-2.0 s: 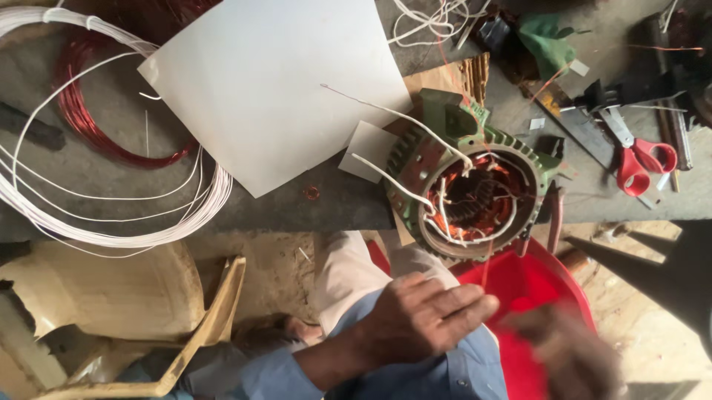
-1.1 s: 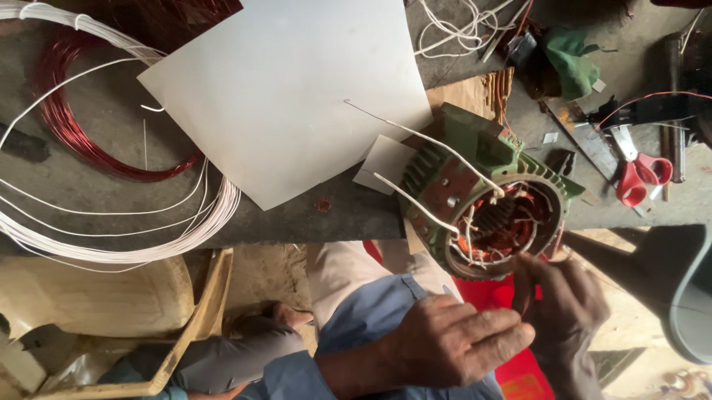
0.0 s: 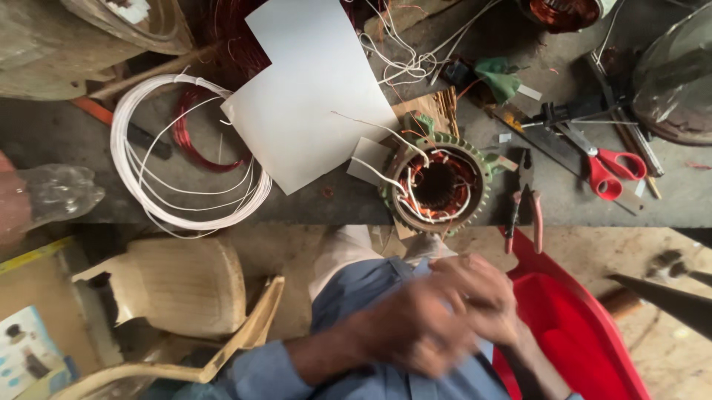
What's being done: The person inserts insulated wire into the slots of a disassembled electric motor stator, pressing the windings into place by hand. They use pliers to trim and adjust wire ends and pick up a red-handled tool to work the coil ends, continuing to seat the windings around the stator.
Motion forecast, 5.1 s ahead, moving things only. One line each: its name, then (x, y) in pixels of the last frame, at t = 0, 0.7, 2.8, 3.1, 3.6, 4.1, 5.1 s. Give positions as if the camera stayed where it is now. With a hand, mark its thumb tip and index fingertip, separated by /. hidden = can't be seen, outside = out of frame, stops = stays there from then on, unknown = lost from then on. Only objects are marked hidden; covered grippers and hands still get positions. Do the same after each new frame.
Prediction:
left hand: (467, 323)/(487, 318) (426, 260)/(438, 244) (427, 256)/(442, 240) (428, 258)/(442, 241) (434, 258)/(445, 244) (435, 261)/(447, 246) (452, 267)/(464, 239)
right hand: (452, 296)/(443, 277) (620, 161)/(589, 170) (597, 177)/(591, 147) (481, 187)/(459, 176) (488, 171)/(477, 169) (551, 139)/(543, 142) (477, 150)/(476, 151)

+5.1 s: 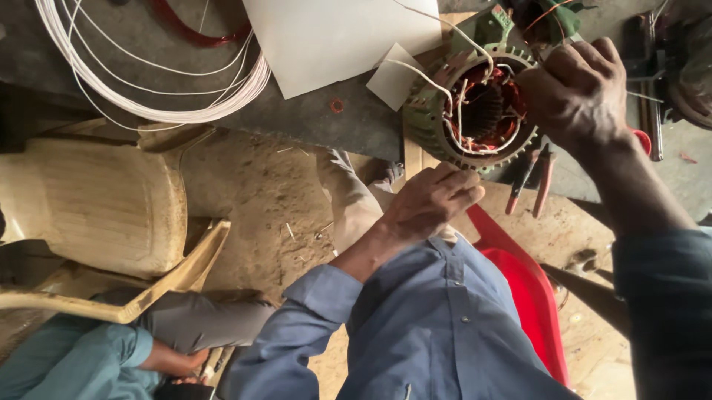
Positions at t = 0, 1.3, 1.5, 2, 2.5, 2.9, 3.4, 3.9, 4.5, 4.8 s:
pink-handled pliers: (536, 172) (536, 172) (536, 172) (536, 172) (536, 172) (536, 172) (536, 172) (536, 172) (551, 172) (531, 275)
left hand: (456, 218)/(481, 188) (481, 215)/(494, 200) (481, 216)/(492, 201) (485, 217)/(492, 205) (475, 214)/(496, 194) (475, 209)/(498, 192) (473, 212)/(506, 191) (459, 222)/(495, 206) (455, 233)/(489, 225) (445, 234)/(478, 226)
right hand: (523, 87)/(526, 87) (565, 89)/(577, 97) (573, 117)/(587, 133) (578, 84)/(585, 86) (638, 88)/(642, 84) (639, 131)/(644, 125) (562, 231)/(567, 223) (569, 214)/(534, 207) (518, 195)/(532, 179) (488, 288)/(476, 294)

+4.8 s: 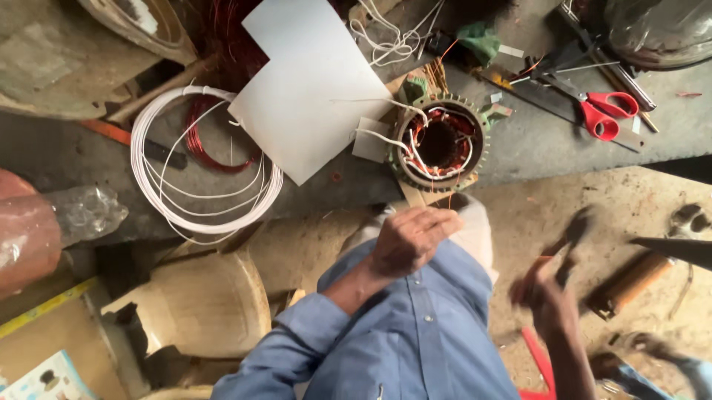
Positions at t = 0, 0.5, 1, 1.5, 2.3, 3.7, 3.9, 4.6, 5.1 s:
pink-handled pliers: (565, 250) (460, 258) (544, 145) (551, 126) stops
thin copper wire piece: hidden (453, 210) (449, 200) (467, 184) hidden hidden (464, 224) (470, 253) (473, 273)
left hand: (437, 238)/(459, 223) (446, 245)/(462, 232) (448, 237)/(463, 224) (468, 225)/(479, 209) (437, 205)/(447, 190) (456, 224)/(470, 205) (443, 219)/(461, 199) (459, 226)/(465, 226) (453, 228)/(468, 215)
right hand: (531, 276)/(523, 285) (474, 294)/(454, 276) (543, 184)/(556, 178) (470, 178)/(469, 166) (478, 173)/(483, 172) (517, 240)/(524, 237) (528, 166)/(552, 141) (598, 258)/(575, 248) (588, 328)/(594, 292)

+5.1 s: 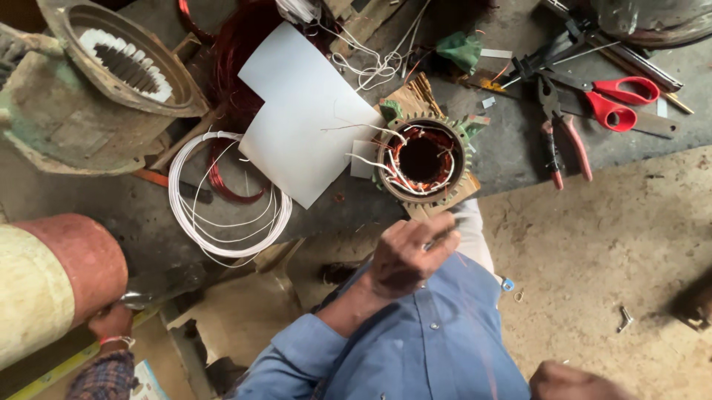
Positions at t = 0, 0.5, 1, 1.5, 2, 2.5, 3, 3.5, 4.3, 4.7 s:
pink-handled pliers: (558, 128) (556, 124) (515, 217) (430, 243) (424, 232) (427, 239) (544, 161) (519, 145) stops
red-handled scissors: (603, 97) (603, 97) (603, 97) (603, 97) (603, 97) (603, 97) (603, 97) (635, 80) (557, 228) (490, 218)
thin copper wire piece: (465, 294) (416, 247) (368, 203) (370, 195) (364, 204) (357, 202) (290, 148) (292, 124) (295, 84) (295, 84)
left hand: (443, 247)/(455, 234) (399, 230)/(403, 218) (401, 210)/(403, 200) (400, 206)/(400, 199) (399, 217)/(399, 209) (379, 216)/(378, 214) (303, 151)/(303, 141) (340, 231)/(340, 221) (424, 197)/(422, 187) (423, 202)/(426, 192)
right hand: (583, 356)/(587, 315) (546, 171)/(566, 145) (499, 252)/(495, 252) (451, 283)/(432, 285) (435, 270)/(423, 274) (437, 278)/(433, 277) (520, 181)/(537, 176) (566, 89)/(577, 72) (532, 191)/(539, 187) (462, 193)/(468, 183)

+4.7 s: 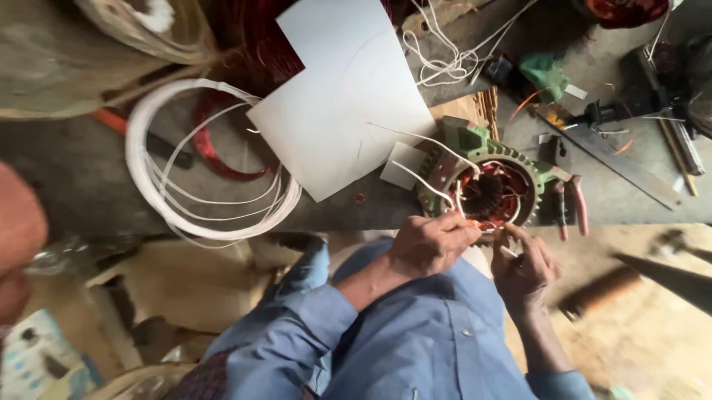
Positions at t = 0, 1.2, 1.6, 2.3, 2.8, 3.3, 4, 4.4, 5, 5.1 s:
red-handled scissors: (514, 258) (528, 278) (528, 281) (591, 315) (555, 277) (545, 280) (490, 278) (504, 273) (508, 282) (517, 275)
left hand: (470, 241)/(478, 232) (471, 261)/(486, 253) (471, 260)/(484, 254) (461, 251)/(478, 242) (451, 236)/(460, 231) (484, 237)/(488, 221) (470, 238)/(475, 227) (467, 220)/(471, 213) (457, 232)/(468, 231) (455, 230)/(468, 230)
right hand: (500, 232)/(510, 225) (525, 245)/(531, 252) (524, 248)/(529, 263) (589, 279)/(587, 279) (564, 247)/(557, 229) (526, 230)/(530, 211) (470, 241)/(478, 242) (464, 227)/(476, 235) (453, 252)/(476, 252) (454, 246)/(470, 245)

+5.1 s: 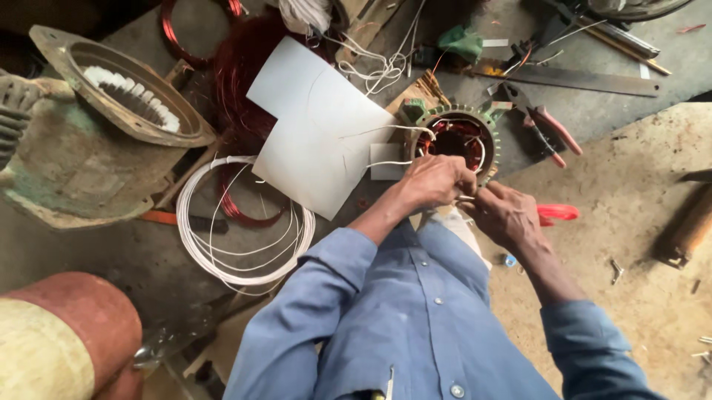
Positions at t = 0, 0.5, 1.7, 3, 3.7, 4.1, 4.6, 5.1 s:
red-handled scissors: (528, 209) (559, 181) (466, 246) (483, 219) (548, 184) (546, 178) (473, 246) (484, 244)
right hand: (465, 210)/(479, 203) (476, 215)/(496, 201) (460, 219)/(468, 196) (458, 203)/(467, 202) (472, 207)/(487, 202) (476, 205)/(481, 197) (473, 202)/(471, 208) (473, 201)/(477, 207)

